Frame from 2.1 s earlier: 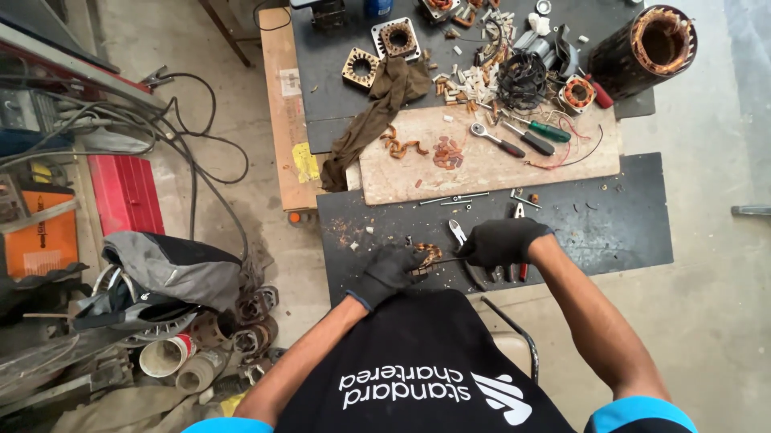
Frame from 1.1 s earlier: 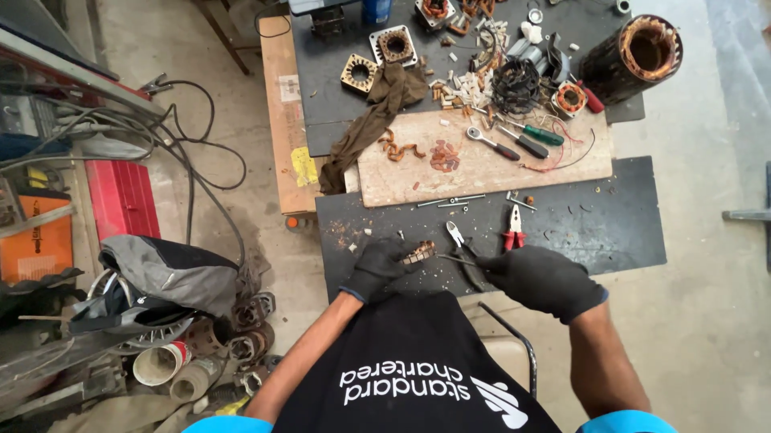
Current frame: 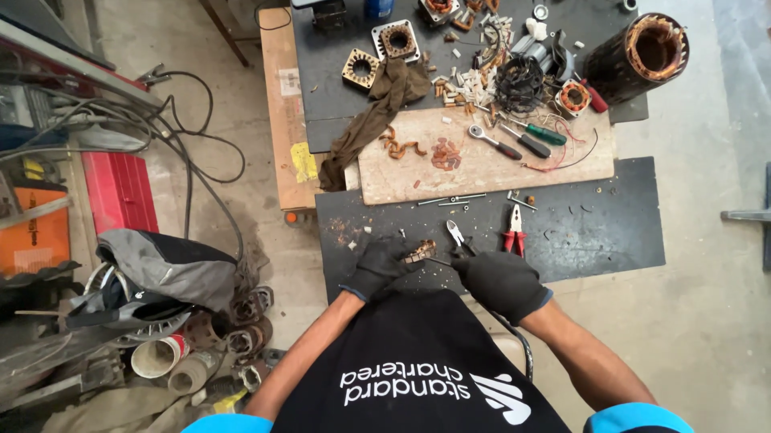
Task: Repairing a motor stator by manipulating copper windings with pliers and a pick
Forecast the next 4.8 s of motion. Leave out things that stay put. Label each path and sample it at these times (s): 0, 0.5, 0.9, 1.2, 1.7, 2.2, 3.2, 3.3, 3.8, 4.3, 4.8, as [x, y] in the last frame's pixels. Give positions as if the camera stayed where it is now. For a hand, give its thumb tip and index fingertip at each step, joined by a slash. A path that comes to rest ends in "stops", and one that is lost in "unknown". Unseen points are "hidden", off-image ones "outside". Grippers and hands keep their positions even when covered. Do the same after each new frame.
round motor stator with copper windings: [416, 253] [405, 247] [408, 248] [410, 255] [407, 276] [412, 262] stops
long red-handled screwdriver: [452, 266] [462, 263] [457, 282] [472, 291] [467, 301] [477, 291] [470, 281] [470, 282] [463, 287] [459, 286] [447, 285]
left hand: [416, 274]/[423, 250] [407, 257]/[404, 230] [403, 256]/[405, 240] [405, 265]/[407, 245] [409, 298]/[415, 274] [388, 270]/[410, 248] [405, 264]/[408, 236] [403, 261]/[405, 242] [401, 267]/[407, 255] [400, 269]/[411, 251] [388, 262]/[403, 249]
right hand: [459, 277]/[468, 280] [466, 275]/[467, 262] [458, 291]/[459, 278] [471, 306]/[473, 287] [478, 319]/[473, 300] [488, 306]/[482, 291] [483, 291]/[476, 281] [482, 291]/[474, 280] [477, 298]/[469, 287] [473, 289]/[467, 283] [458, 306]/[451, 286]

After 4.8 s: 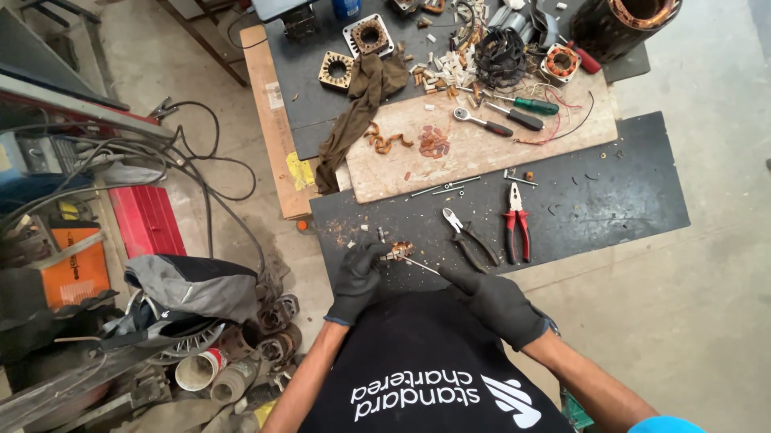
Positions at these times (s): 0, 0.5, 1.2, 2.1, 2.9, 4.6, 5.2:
round motor stator with copper windings: [396, 251] [402, 256] [395, 258] [395, 249] [390, 268] [370, 230] [372, 227]
long red-handled screwdriver: [438, 274] [451, 279] [450, 274] [441, 273] [440, 292] [583, 201] [583, 206]
left hand: [378, 257]/[390, 243] [376, 265]/[399, 249] [387, 260]/[395, 251] [377, 248]/[396, 234] [392, 282]/[397, 270] [340, 220]/[339, 213] [376, 218]/[363, 206]
right hand: [451, 294]/[444, 275] [462, 290]/[453, 276] [463, 276]/[458, 273] [455, 275]/[448, 269] [451, 304]/[444, 298] [587, 217]/[586, 204] [521, 231]/[526, 216]

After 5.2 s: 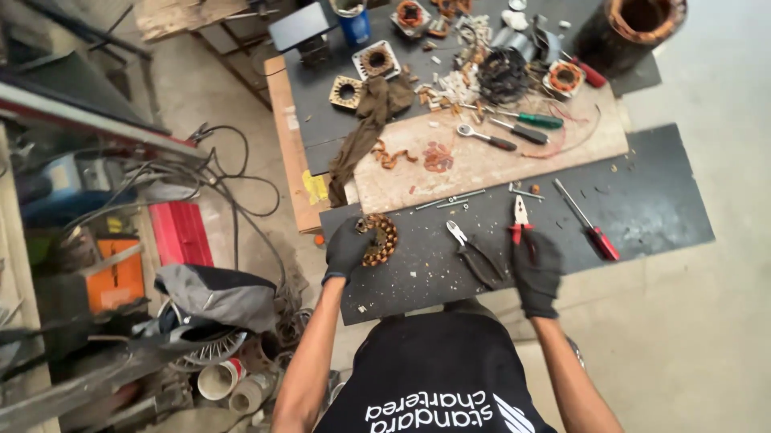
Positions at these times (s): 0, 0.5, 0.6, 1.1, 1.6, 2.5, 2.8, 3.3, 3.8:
round motor stator with copper windings: [375, 239] [395, 254] [391, 256] [369, 270] [377, 259] [385, 252] [384, 249] [373, 244] [372, 243]
black-handled diagonal cutting pliers: [471, 253] [470, 250] [471, 252] [471, 251] [454, 263] [432, 279] [433, 274] [430, 262] [419, 264]
left hand: [378, 231]/[367, 219] [403, 246]/[407, 226] [395, 250]/[400, 219] [361, 260]/[348, 238] [380, 244]/[359, 238] [391, 231]/[372, 239] [388, 228]/[373, 237] [376, 227]/[362, 231] [378, 226]/[361, 237]
right hand: [521, 245]/[527, 230] [463, 265]/[468, 242] [464, 265]/[469, 246] [466, 256]/[470, 259] [454, 281]/[455, 269] [441, 290]/[434, 272] [427, 277]/[430, 265] [425, 266]/[426, 256] [410, 268]/[411, 257]

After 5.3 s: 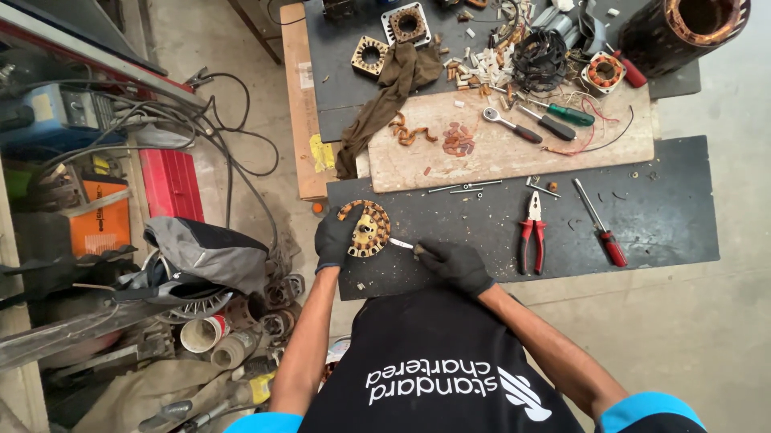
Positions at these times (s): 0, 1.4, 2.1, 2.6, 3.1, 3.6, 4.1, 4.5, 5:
left hand: [367, 205]/[345, 209] [371, 193]/[359, 200] [374, 194]/[364, 203] [373, 195]/[363, 202] [374, 194]/[362, 202] [363, 189]/[358, 199] [361, 192]/[356, 203] [366, 189]/[360, 200] [367, 189]/[362, 200]

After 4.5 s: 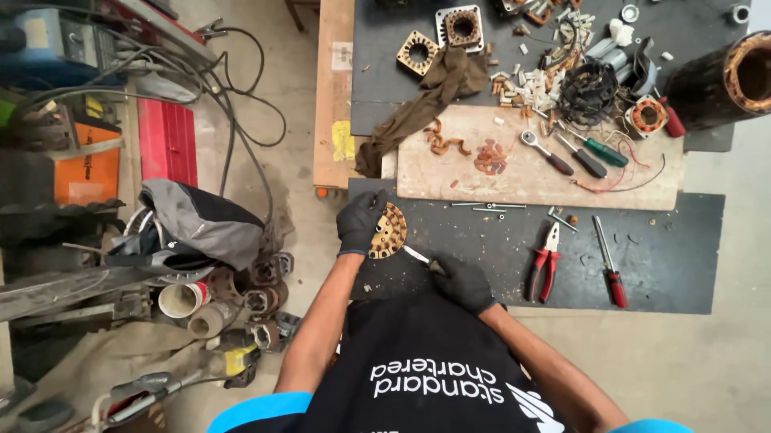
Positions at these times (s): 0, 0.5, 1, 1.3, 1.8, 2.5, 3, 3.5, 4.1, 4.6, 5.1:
round motor stator with copper windings: [383, 231] [384, 230] [386, 231] [387, 232] [387, 233] [402, 229] [399, 234] [387, 239] stops
left hand: [386, 195]/[377, 203] [388, 195]/[379, 204] [392, 195]/[380, 204] [392, 195]/[382, 204] [392, 195]/[382, 202] [419, 217]/[413, 210] [419, 209]/[409, 204] [389, 208]/[381, 208] stops

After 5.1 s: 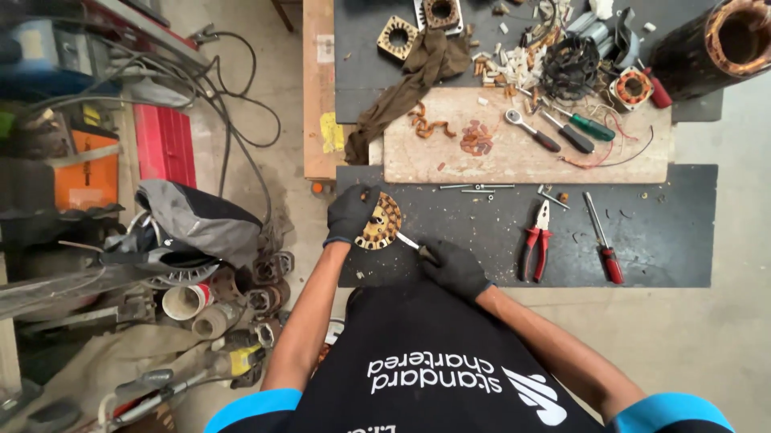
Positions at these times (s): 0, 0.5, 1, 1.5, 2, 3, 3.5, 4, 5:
left hand: [381, 187]/[371, 192] [362, 176]/[361, 192] [354, 184]/[356, 205] [355, 181]/[358, 199] [357, 181]/[360, 198] [359, 182]/[359, 198] [361, 180]/[363, 199] [353, 180]/[358, 200] [360, 178]/[361, 197]

